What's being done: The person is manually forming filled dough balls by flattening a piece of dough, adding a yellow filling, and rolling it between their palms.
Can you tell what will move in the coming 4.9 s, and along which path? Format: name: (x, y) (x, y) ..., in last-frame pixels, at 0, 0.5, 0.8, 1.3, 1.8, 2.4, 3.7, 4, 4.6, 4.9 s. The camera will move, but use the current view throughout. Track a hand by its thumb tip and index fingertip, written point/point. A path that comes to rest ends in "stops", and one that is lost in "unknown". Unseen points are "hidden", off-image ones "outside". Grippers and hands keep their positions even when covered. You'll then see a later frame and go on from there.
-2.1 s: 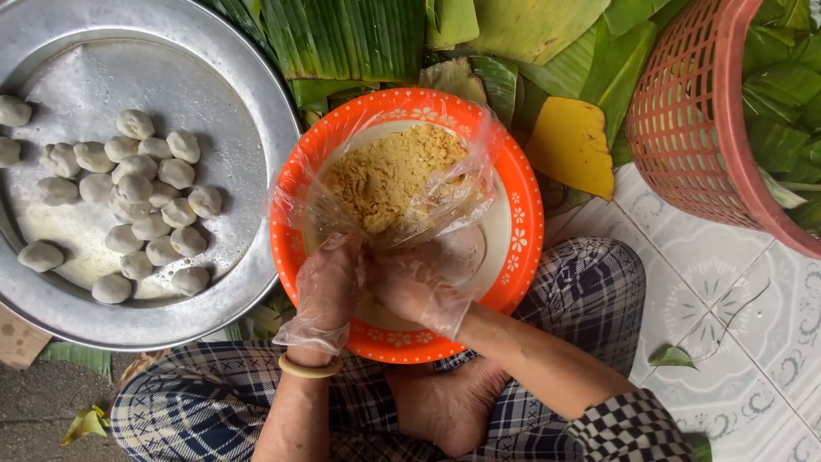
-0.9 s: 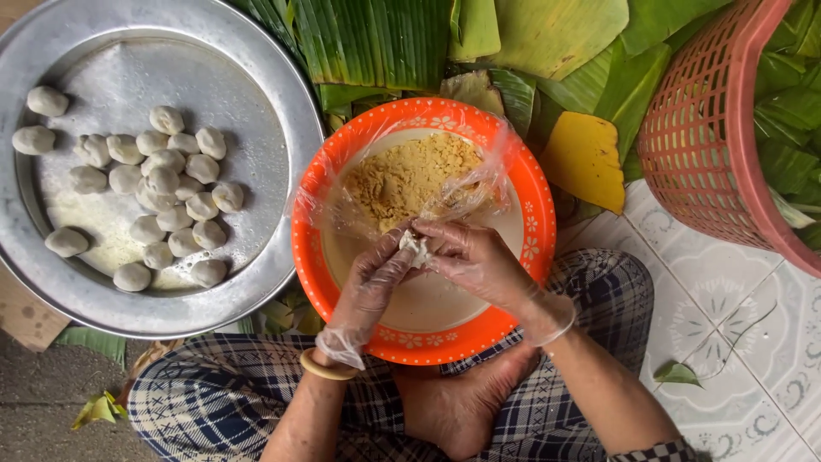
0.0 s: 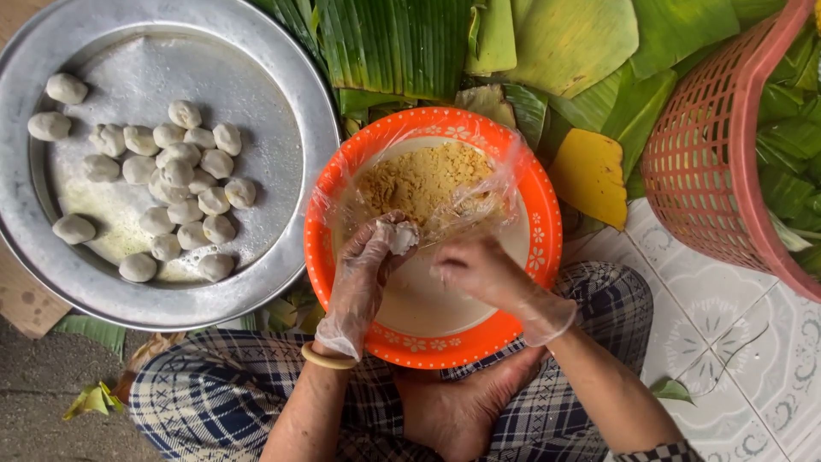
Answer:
white dough ball: (399, 236) (396, 246) (392, 242) (352, 220) (348, 226) (370, 213) (403, 197) (397, 191) (409, 204) (397, 203)
left hand: (392, 233)/(396, 220) (399, 239)/(396, 227) (398, 236)/(392, 220) (344, 214)/(346, 196) (339, 216)/(344, 206) (372, 213)/(363, 186) (400, 196)/(399, 175) (395, 191)/(387, 165) (388, 189)/(403, 165) (380, 189)/(392, 171)
right hand: (442, 273)/(439, 271) (410, 253)/(410, 239) (414, 251)/(412, 245) (413, 208)/(407, 187) (401, 186)/(401, 182) (425, 188)/(419, 168) (414, 207)/(408, 205) (414, 205)/(421, 162) (413, 215)/(417, 186) (408, 219)/(412, 188)

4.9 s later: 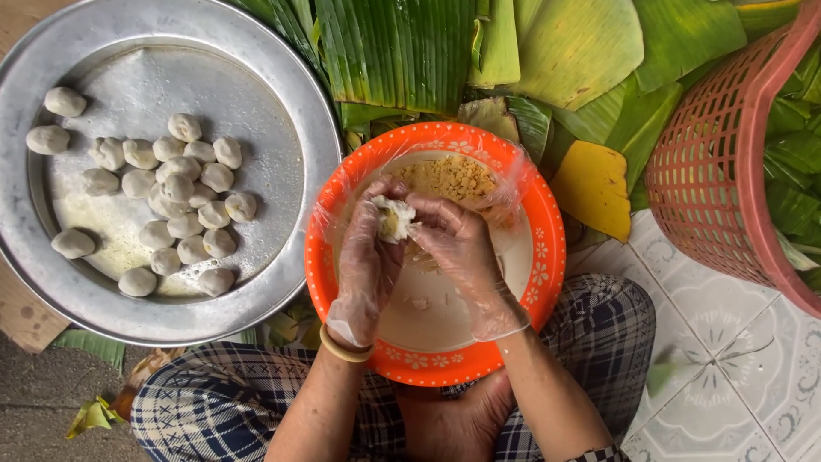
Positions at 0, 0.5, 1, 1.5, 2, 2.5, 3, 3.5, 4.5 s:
white dough ball: (394, 219) (410, 216) (408, 231) (405, 233) (405, 242) (405, 252) (405, 264) (305, 244) (266, 220)
left hand: (377, 206)/(389, 187) (407, 215)/(408, 190) (406, 219)/(411, 195) (397, 216)/(400, 198) (374, 227)/(408, 201) (389, 205)/(374, 176) (354, 207)/(329, 165) (274, 200)/(284, 203) (233, 201)/(209, 179)
right hand: (405, 235)/(410, 204) (411, 232)/(410, 209) (413, 239)/(413, 223) (421, 244)/(418, 235) (408, 241)/(399, 214) (421, 233)/(409, 199) (423, 252)/(394, 218) (392, 234)/(389, 215) (405, 202)/(416, 210)

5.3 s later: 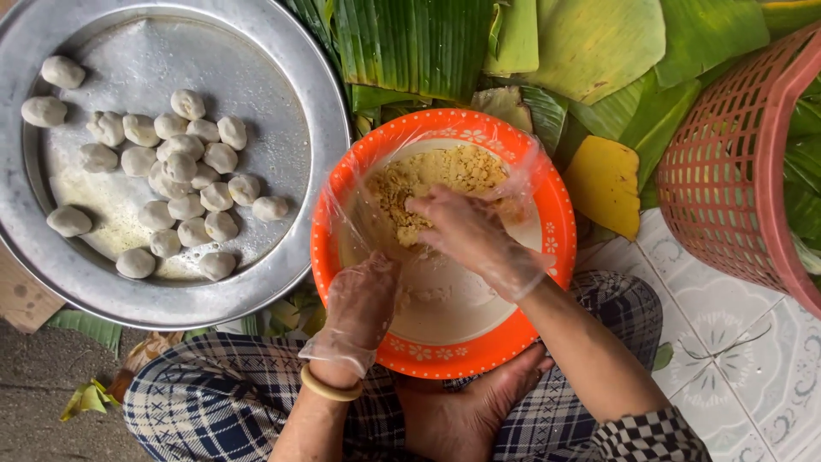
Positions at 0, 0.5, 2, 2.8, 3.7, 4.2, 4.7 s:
white dough ball: hidden hidden hidden hidden (408, 232) (426, 243) (400, 233)
plastic bag of yellow filling: (431, 193) (436, 193) (443, 192) stops
left hand: (386, 278)/(393, 274) (402, 280)/(402, 285) (407, 268)/(410, 261) (428, 237)/(414, 209) (419, 238)/(409, 217) (425, 247)/(421, 227) (419, 234)/(410, 216)
right hand: (416, 222)/(414, 202) (443, 271)/(430, 253) (482, 262)/(484, 249) (439, 238)/(420, 209) (427, 242)/(427, 232) (440, 254)/(438, 227) (422, 244)/(418, 231)

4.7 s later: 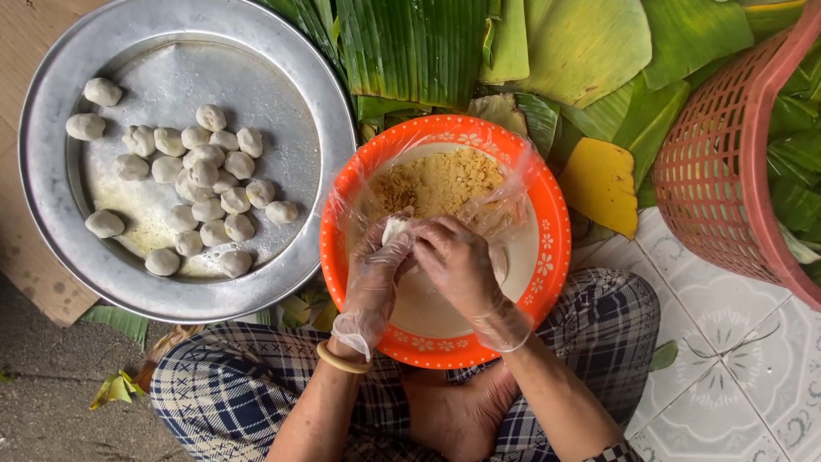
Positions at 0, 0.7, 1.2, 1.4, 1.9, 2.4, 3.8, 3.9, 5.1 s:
white dough ball: (396, 232) (414, 247) (381, 221) (399, 228) (350, 214) (348, 206) (399, 215) stops
left hand: (413, 233)/(406, 217) (428, 256)/(425, 237) (396, 227)/(387, 206) (412, 236)/(402, 205) (366, 208)/(360, 196) (357, 200)/(356, 200) (385, 201)/(391, 191) (385, 200)/(391, 189) (390, 211)/(400, 202)
right hand: (417, 243)/(413, 231) (423, 238)/(418, 224) (442, 295)/(440, 285) (432, 253)/(433, 235) (448, 185)/(446, 180) (394, 190)/(397, 182) (418, 218)/(398, 194) (421, 215)/(403, 195) (408, 230)/(403, 216)

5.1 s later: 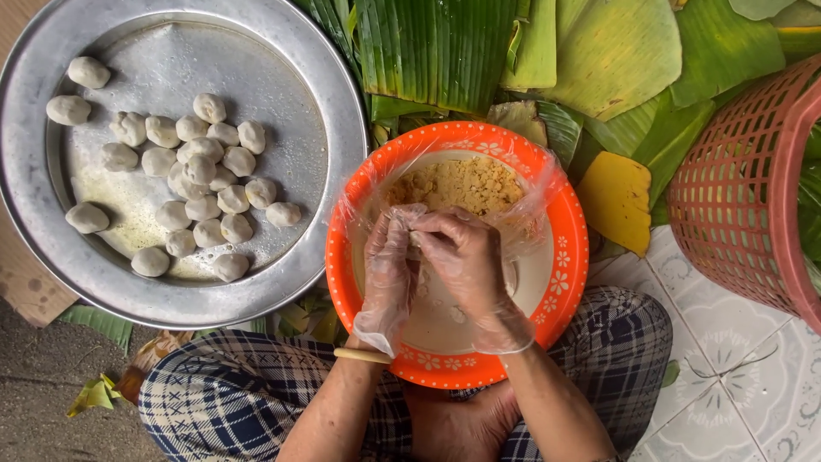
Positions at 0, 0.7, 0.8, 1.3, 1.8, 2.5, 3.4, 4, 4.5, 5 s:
white dough ball: (408, 221) (419, 241) (421, 245) (414, 239) hidden hidden (319, 125) (176, 96) stops
plastic bag of yellow filling: (449, 193) (449, 193) (449, 193) (449, 193) (449, 193) (449, 193) (449, 193) (449, 193) (420, 202) (445, 206)
left hand: (403, 219)/(413, 210) (398, 217)/(418, 207) (414, 222)/(427, 211) (401, 222)/(411, 211) (379, 227)/(422, 207) (436, 245)/(407, 177) (196, 163)/(188, 143) (409, 251)/(425, 220) (410, 272)/(418, 262) (427, 262)/(427, 260)
right hand: (419, 238)/(414, 225) (425, 248)/(426, 222) (424, 246)/(425, 231) (434, 248)/(428, 236) (435, 244)/(420, 221) (458, 245)/(434, 223) (360, 172)/(355, 97) (439, 267)/(442, 249) (467, 283)/(472, 271) (487, 275)/(478, 252)

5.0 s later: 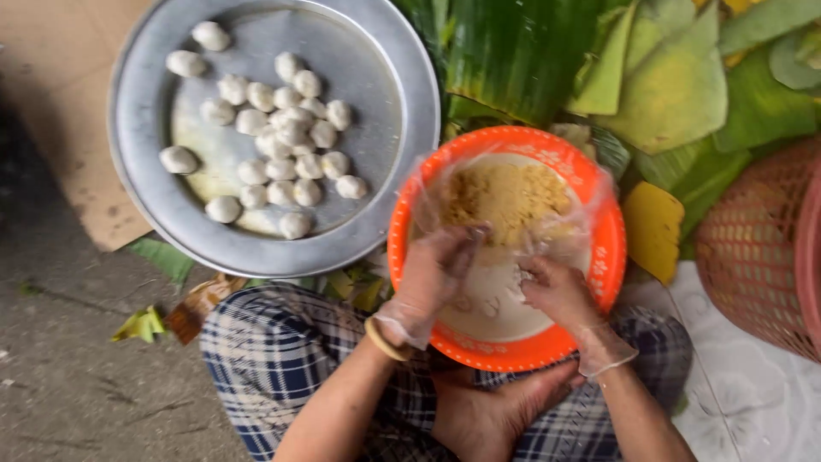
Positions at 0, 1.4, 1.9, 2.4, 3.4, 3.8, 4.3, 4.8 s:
piece of white dough: (522, 277) (488, 265) (478, 251) (494, 265) (478, 258) (470, 246) (481, 248) (467, 234)
left hand: (486, 251)/(485, 250) (496, 258)/(494, 239) (492, 264)/(489, 240) (501, 274)/(499, 242) (493, 257)/(492, 245) (477, 255)/(480, 229) (479, 255)/(484, 231) (478, 242)/(477, 214)
right hand: (523, 285)/(518, 263) (510, 299)/(526, 247) (486, 302)/(489, 297) (505, 277)/(507, 266) (486, 281)/(493, 257) (498, 317)/(494, 303) (498, 261)/(501, 239) (499, 266)/(501, 257)

